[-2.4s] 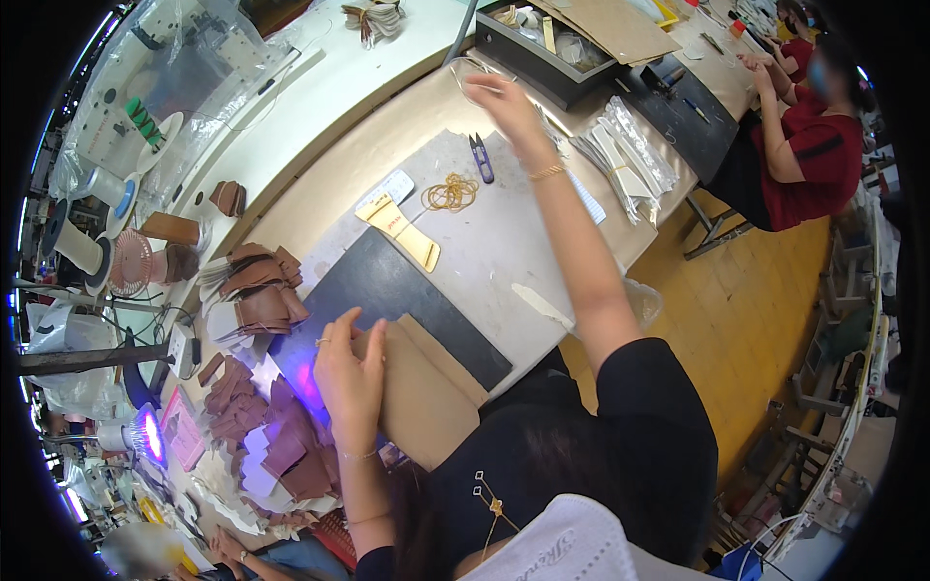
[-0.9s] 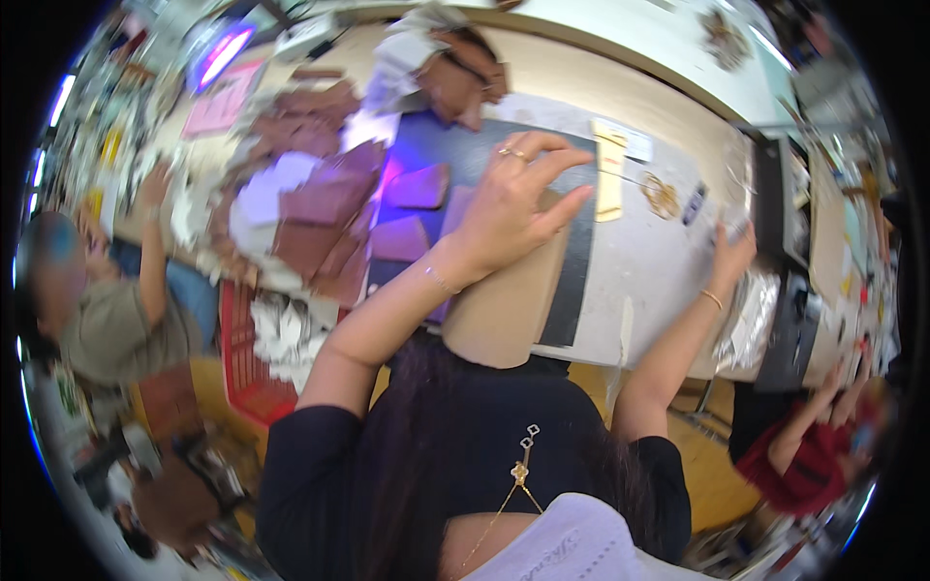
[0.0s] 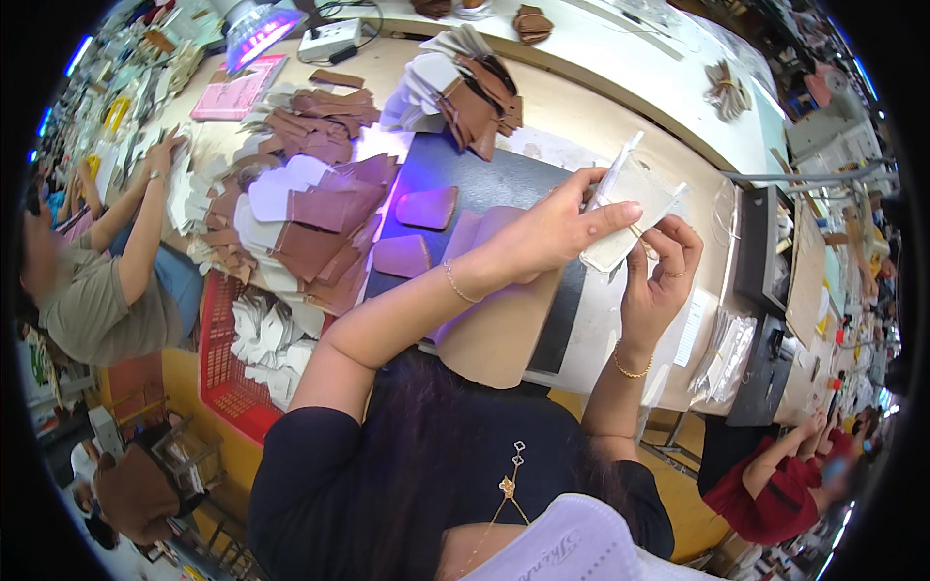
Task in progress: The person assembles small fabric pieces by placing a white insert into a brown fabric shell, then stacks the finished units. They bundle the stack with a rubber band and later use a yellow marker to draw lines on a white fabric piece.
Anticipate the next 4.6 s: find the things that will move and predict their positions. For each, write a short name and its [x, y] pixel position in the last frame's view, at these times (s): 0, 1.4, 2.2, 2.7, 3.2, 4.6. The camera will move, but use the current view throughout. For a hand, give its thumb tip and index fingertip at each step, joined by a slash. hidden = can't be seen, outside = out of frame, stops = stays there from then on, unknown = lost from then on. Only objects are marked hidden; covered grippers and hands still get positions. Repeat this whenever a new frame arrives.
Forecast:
curved brown cardboard form: [491, 312] [491, 312] [491, 312] [491, 312] [491, 312] [556, 100]
fanned stack of short grey fabric pieces: [628, 211] [621, 223] [669, 231] [637, 302] [624, 320] [629, 297]
left hand: [640, 210]/[613, 185] [602, 187]/[631, 208] [610, 196]/[600, 193] [663, 268]/[643, 265] [601, 337]/[641, 277] [613, 49]/[593, 52]
right hand: [629, 239]/[639, 230] [618, 258]/[635, 227] [658, 270]/[689, 233] [651, 315]/[653, 287] [612, 327]/[663, 278] [601, 321]/[642, 289]

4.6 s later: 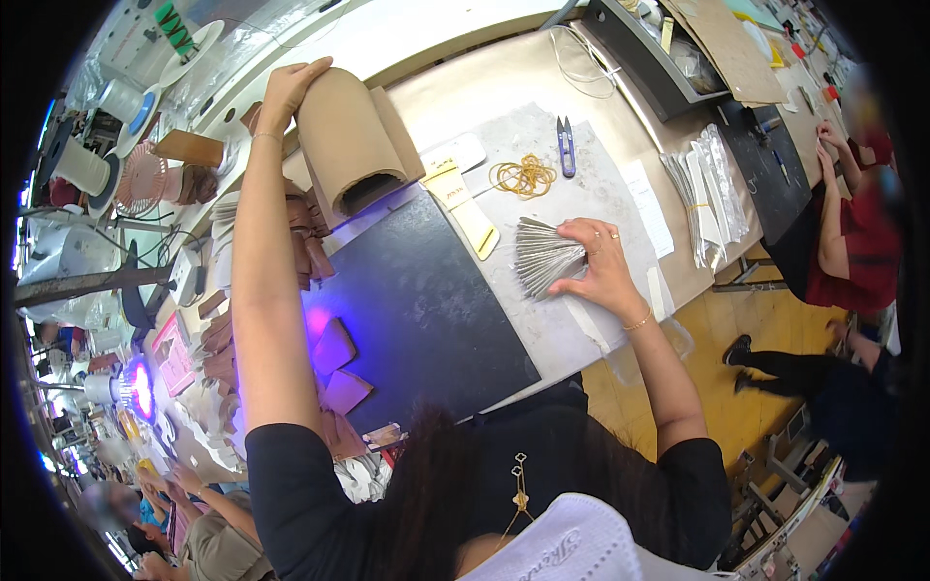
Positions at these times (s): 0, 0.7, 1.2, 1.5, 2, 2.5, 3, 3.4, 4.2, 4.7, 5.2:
fanned stack of short grey fabric pieces: [549, 257] [530, 216] stops
bundle of long white fabric pieces: [693, 208] [693, 208] [690, 166] [422, 349] [420, 379] [455, 395] [406, 359] [412, 348] [375, 385] [386, 375] [397, 375]
yellow rubber band: [696, 206] [696, 206] [551, 289] [435, 348] [423, 391] [472, 356] [517, 156] hidden hidden hidden hidden
left hand: [328, 61]/[324, 77] [443, 222]/[424, 160] [534, 371]/[518, 306] [390, 328]/[430, 301] [402, 365]/[432, 345] [453, 445]/[462, 381] [396, 366]/[427, 337] [409, 361]/[417, 323] [389, 409]/[394, 354] [385, 396]/[399, 360] [403, 391]/[411, 350]
right hand: [549, 292]/[560, 229] [561, 236]/[580, 171] [675, 183]/[708, 157] [442, 369]/[431, 337] [443, 386]/[436, 383] [489, 346]/[495, 344] [524, 150]/[530, 131] [407, 315]/[419, 292] [380, 377]/[347, 342] [442, 289]/[445, 239] [402, 359]/[395, 341]

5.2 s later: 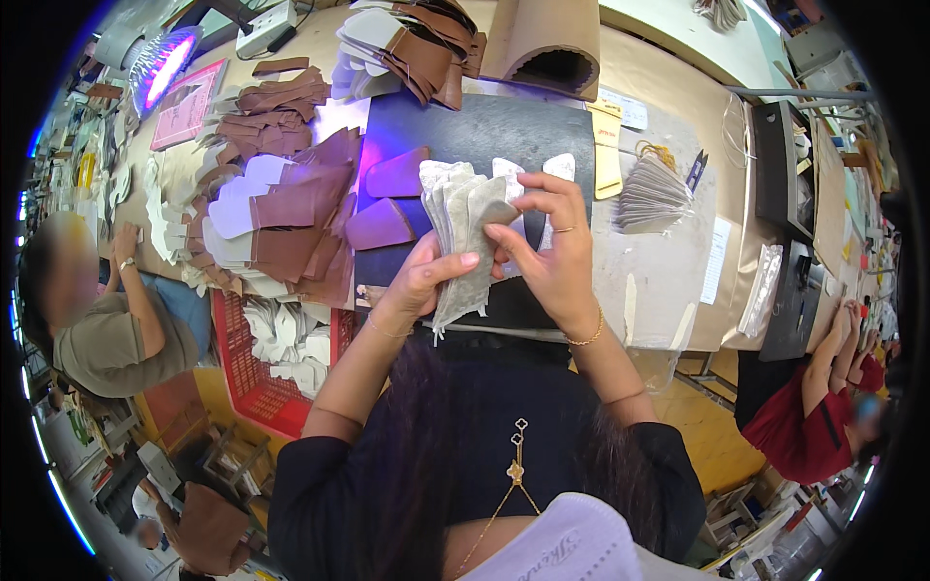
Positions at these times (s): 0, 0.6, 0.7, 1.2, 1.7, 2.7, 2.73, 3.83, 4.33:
bundle of long white fabric pieces: [465, 240] [427, 242] [436, 246] [442, 245] [444, 246] [457, 259] [456, 256] [419, 240] [453, 252]
left hand: [473, 257]/[493, 225] [435, 268]/[451, 226] [445, 274]/[459, 229] [441, 264]/[476, 235] [461, 268]/[477, 241] [465, 281]/[490, 256] [457, 270]/[486, 252] [429, 222]/[455, 221] [428, 231]/[483, 241]
right hand: [499, 225]/[513, 202] [493, 197]/[503, 153] [474, 228]/[477, 177] [486, 263]/[498, 240] [568, 176]/[587, 137] [492, 290]/[500, 259] [499, 296]/[507, 267] [586, 260]/[589, 244] [493, 232]/[495, 187]

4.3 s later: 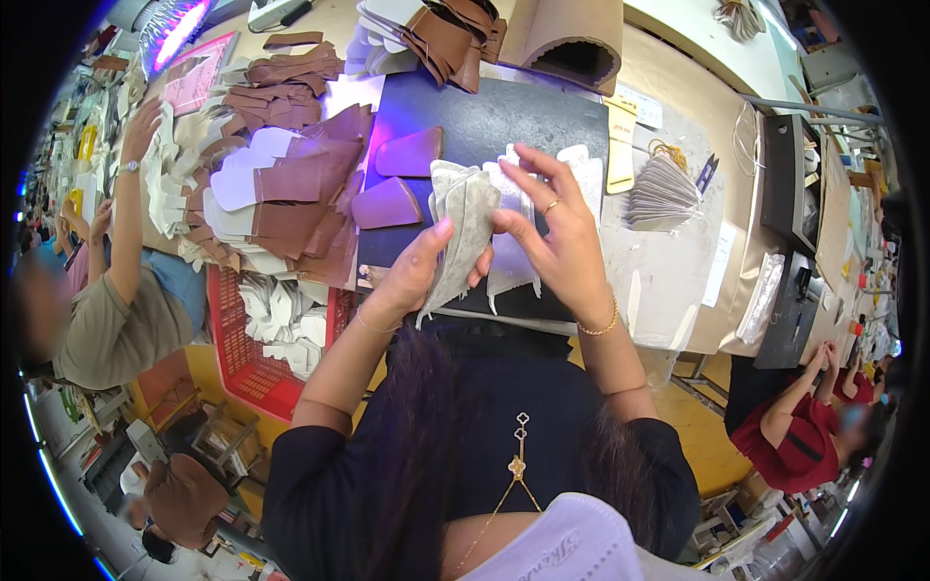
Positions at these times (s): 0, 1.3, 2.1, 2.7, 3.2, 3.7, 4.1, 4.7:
bundle of long white fabric pieces: [462, 235] [435, 227] [440, 224] [466, 242] [448, 225] [415, 221] [444, 225] [492, 239]
left hand: [439, 212]/[493, 227] [454, 256]/[480, 230] [423, 202]/[482, 225] [439, 210]/[489, 248] [426, 197]/[480, 225] [445, 240]/[450, 218] [469, 255]/[479, 235] [500, 250]/[493, 226]
right hand: [505, 218]/[511, 172] [493, 247]/[498, 212] [641, 279]/[650, 261] [489, 239]/[480, 184] [604, 284]/[606, 266] [519, 193]/[518, 158] [501, 256]/[504, 216] [583, 194]/[599, 154]

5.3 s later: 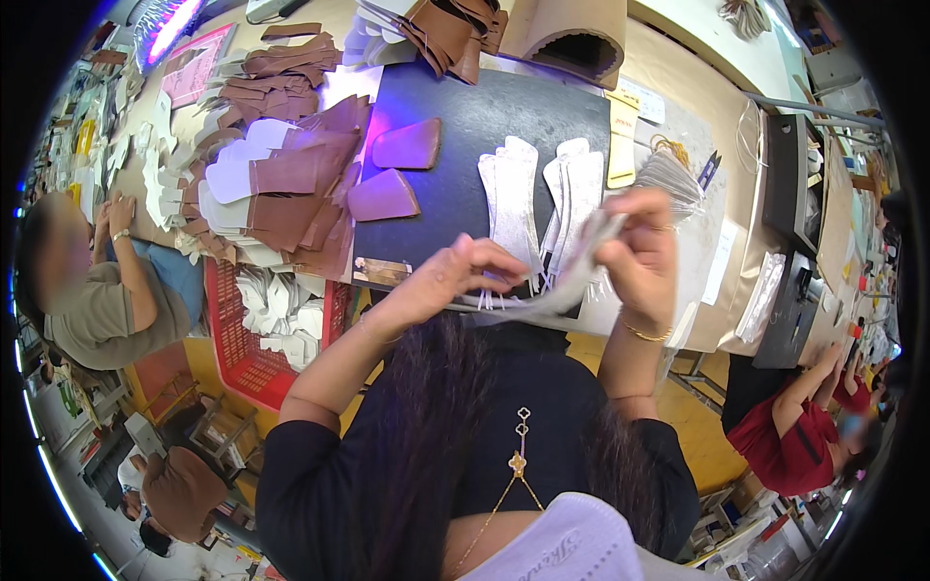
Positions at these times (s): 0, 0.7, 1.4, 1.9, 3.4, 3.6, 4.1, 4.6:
bundle of long white fabric pieces: [513, 218] [540, 219] [542, 219] [529, 190] [504, 259] [507, 267] [513, 241] [507, 231]
left hand: [464, 233]/[514, 263] [504, 189]/[511, 202] [535, 222]/[516, 189] [489, 230]/[472, 203] [519, 249]/[527, 229] [517, 271]/[535, 251] [500, 266]/[512, 214] [482, 259]/[495, 201]
right hand: [588, 249]/[599, 215] [571, 218]/[605, 188] [553, 220]/[593, 176] [555, 218]/[579, 160] [556, 303]/[566, 262] [570, 289]/[588, 248] [549, 262]/[554, 192] [543, 257]/[533, 195]

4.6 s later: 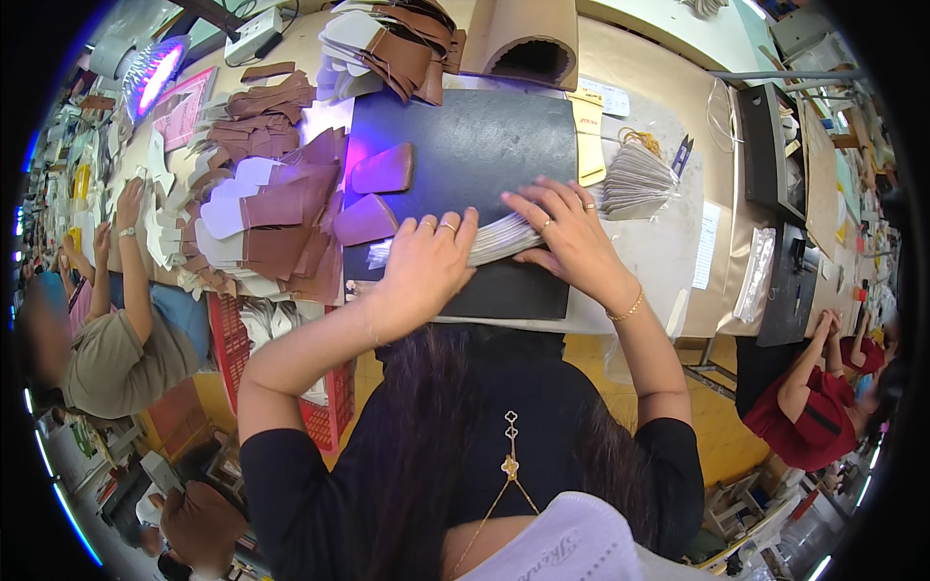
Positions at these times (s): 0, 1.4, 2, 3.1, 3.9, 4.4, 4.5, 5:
yellow card template: [589, 138] [589, 138] [589, 138] [637, 150] [381, 180] [391, 185] [392, 185] [413, 170]
thin pale marking pen: hidden hidden hidden hidden [336, 110] [333, 114] [335, 113] [520, 151]
left hand: [465, 271]/[470, 213] [463, 261]/[484, 222] [481, 258]/[490, 224] [501, 262]/[501, 214] [345, 156]/[341, 142] [355, 159]/[351, 145] [354, 159]/[350, 145] [366, 181]/[362, 160]
right hand: [525, 262]/[505, 203] [709, 217]/[714, 210] [627, 103]/[626, 108] [636, 137]/[656, 140] [305, 138]/[320, 133] [304, 142]/[322, 138] [303, 142]/[321, 138] [461, 158]/[473, 149]

